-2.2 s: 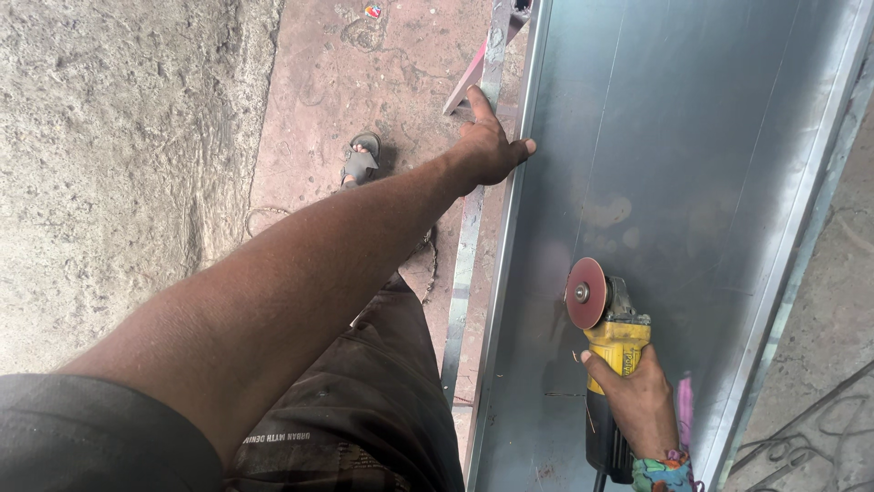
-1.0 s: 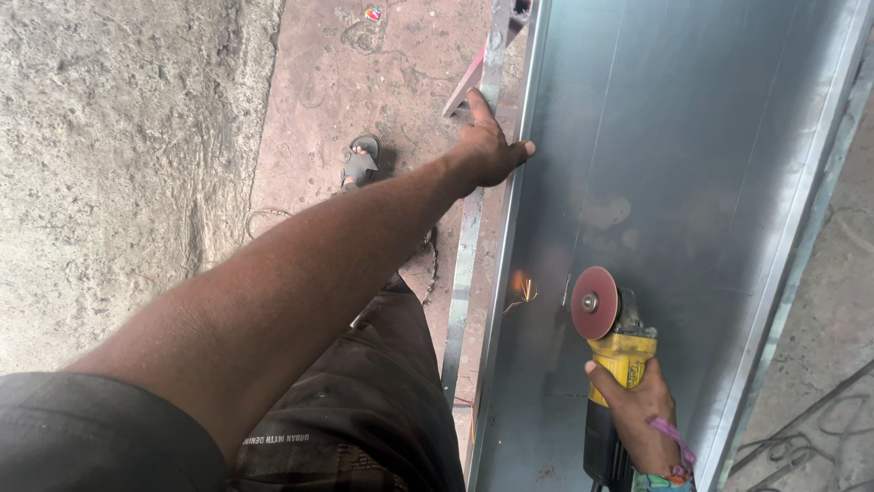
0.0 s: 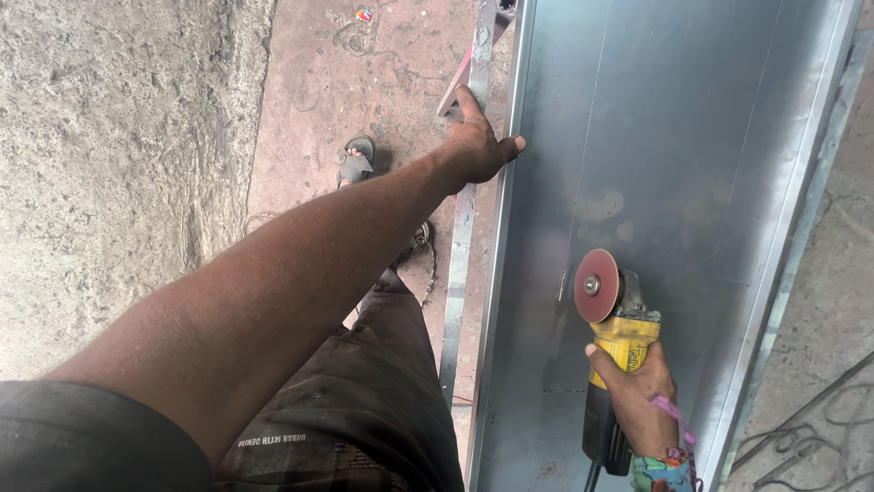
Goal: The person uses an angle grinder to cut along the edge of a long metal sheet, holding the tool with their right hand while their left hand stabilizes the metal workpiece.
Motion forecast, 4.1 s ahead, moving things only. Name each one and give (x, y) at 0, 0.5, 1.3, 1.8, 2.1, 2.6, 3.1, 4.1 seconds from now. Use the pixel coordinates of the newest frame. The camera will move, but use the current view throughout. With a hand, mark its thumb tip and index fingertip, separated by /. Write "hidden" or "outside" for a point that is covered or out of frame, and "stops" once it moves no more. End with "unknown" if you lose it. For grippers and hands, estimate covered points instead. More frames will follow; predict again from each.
yellow and black angle grinder: (620, 351) (608, 350) (606, 357) (607, 355) (614, 365) (623, 373) (616, 355) (611, 349)
right hand: (591, 350)/(621, 341) (580, 351)/(610, 347) (578, 360)/(609, 358) (578, 358)/(607, 350) (587, 362)/(613, 353) (598, 366)/(620, 354) (587, 355)/(614, 351) (582, 351)/(613, 342)

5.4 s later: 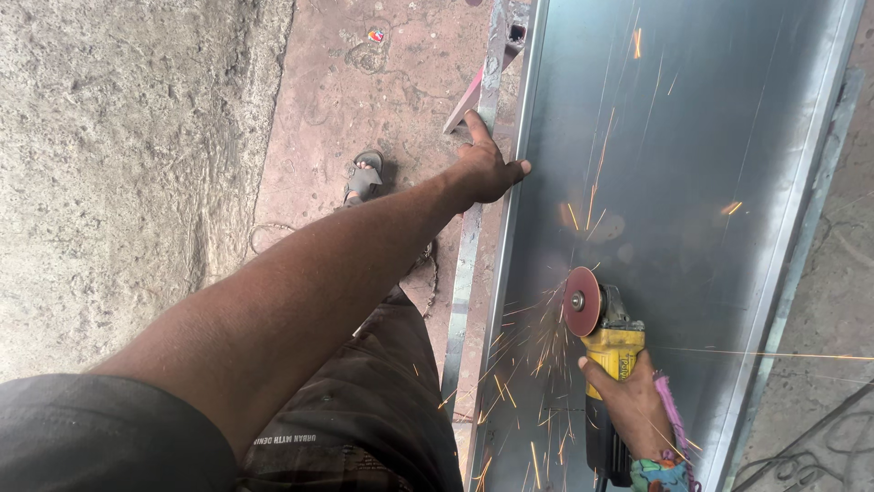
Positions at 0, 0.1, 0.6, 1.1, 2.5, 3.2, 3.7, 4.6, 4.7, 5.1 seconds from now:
yellow and black angle grinder: (610, 361) (609, 360) (626, 372) (631, 329) outside outside outside outside outside outside
left hand: (525, 164)/(463, 111) (524, 164)/(462, 112) (526, 168)/(462, 117) (429, 152)/(401, 112) outside outside outside outside outside outside
right hand: (582, 362)/(613, 351) (582, 361)/(615, 352) (606, 370)/(623, 355) (621, 321)/(606, 302) outside outside outside outside outside outside

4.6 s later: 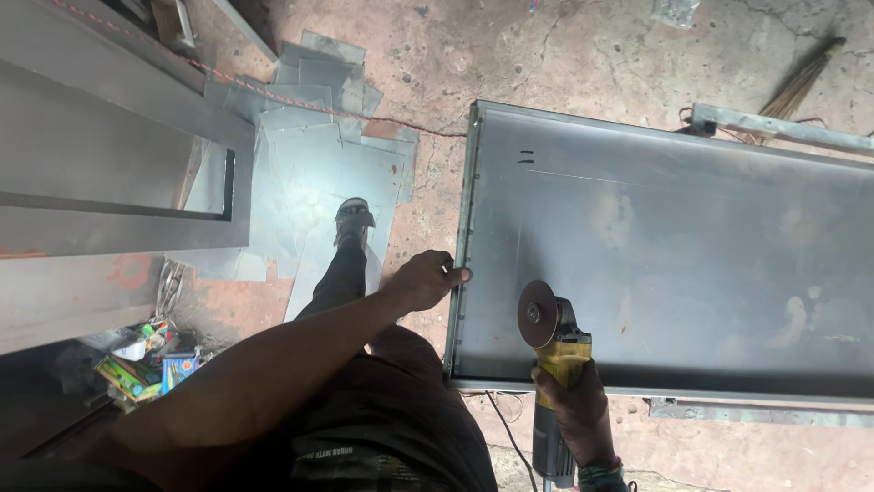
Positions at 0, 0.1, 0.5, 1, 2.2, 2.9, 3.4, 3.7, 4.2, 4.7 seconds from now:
yellow and black angle grinder: (561, 372) (558, 369) (558, 360) (556, 358) (553, 357) (561, 358) (556, 357) stops

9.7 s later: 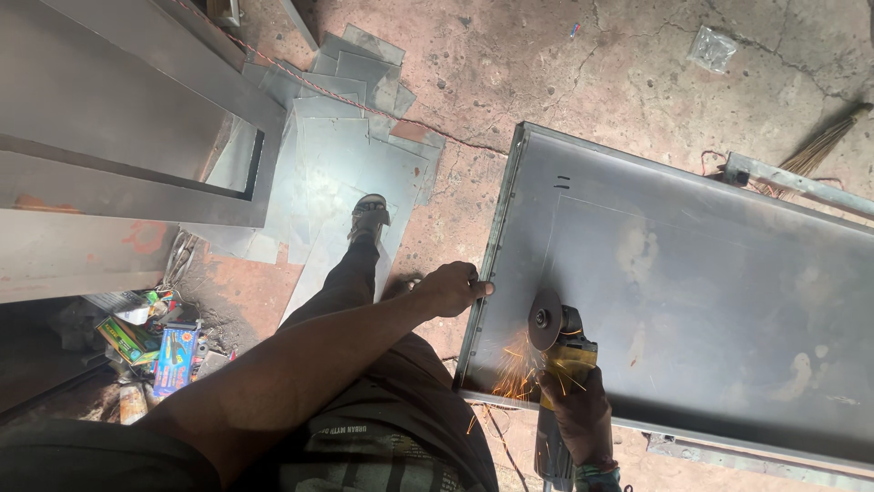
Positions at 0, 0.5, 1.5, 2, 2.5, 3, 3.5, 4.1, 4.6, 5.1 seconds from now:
yellow and black angle grinder: (567, 372) (568, 369) (576, 379) (569, 374) (567, 372) (567, 373) (565, 371) (602, 409) (614, 411) (600, 278)
left hand: (493, 287)/(470, 291) (494, 288)/(472, 291) (494, 287)/(472, 291) (494, 286)/(472, 292) (494, 287)/(472, 291) (493, 287)/(470, 293) (492, 286)/(470, 290) (494, 288)/(466, 287) (416, 236)/(396, 243) (418, 47)/(394, 62)
right hand: (544, 375)/(565, 366) (545, 373)/(562, 362) (553, 380)/(573, 371) (546, 376)/(567, 366) (544, 376)/(564, 362) (543, 378)/(562, 364) (545, 377)/(562, 364) (593, 404)/(593, 385) (613, 409)/(613, 387) (614, 266)/(589, 267)

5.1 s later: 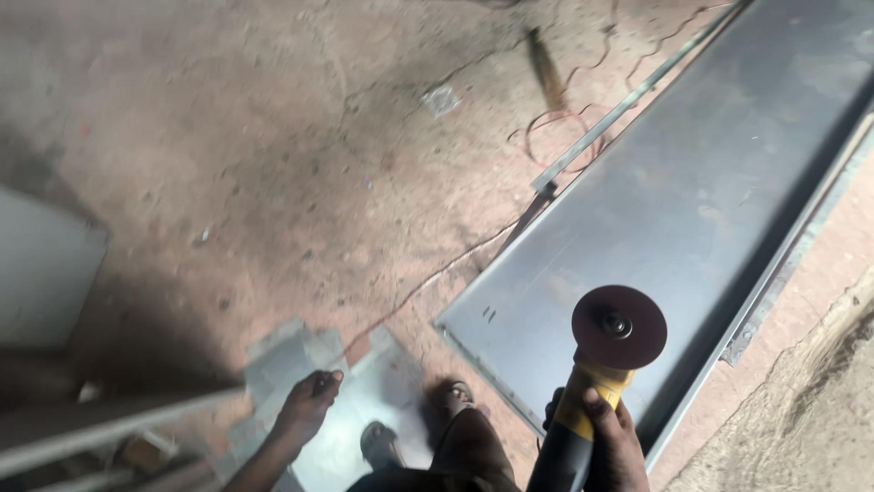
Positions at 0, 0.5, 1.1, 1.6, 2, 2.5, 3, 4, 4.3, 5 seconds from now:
yellow and black angle grinder: (591, 391) (601, 303) (520, 386) (517, 361) (524, 343) stops
left hand: (341, 374)/(337, 394) (342, 278)/(333, 297) (403, 175)/(388, 184) (482, 242)/(470, 245) (499, 275)/(491, 262) (500, 268)/(490, 263) (500, 270)/(489, 266) (499, 268)/(488, 264) (499, 271)/(490, 265) (500, 260)/(490, 257)
right hand: (590, 389)/(577, 379) (598, 298)/(587, 305) (507, 370)/(530, 385) (492, 355)/(512, 374) (501, 332)/(523, 352) (496, 334)/(516, 356) (495, 335)/(516, 357) (494, 337)/(514, 356) (496, 331)/(516, 349) (497, 329)/(519, 349)

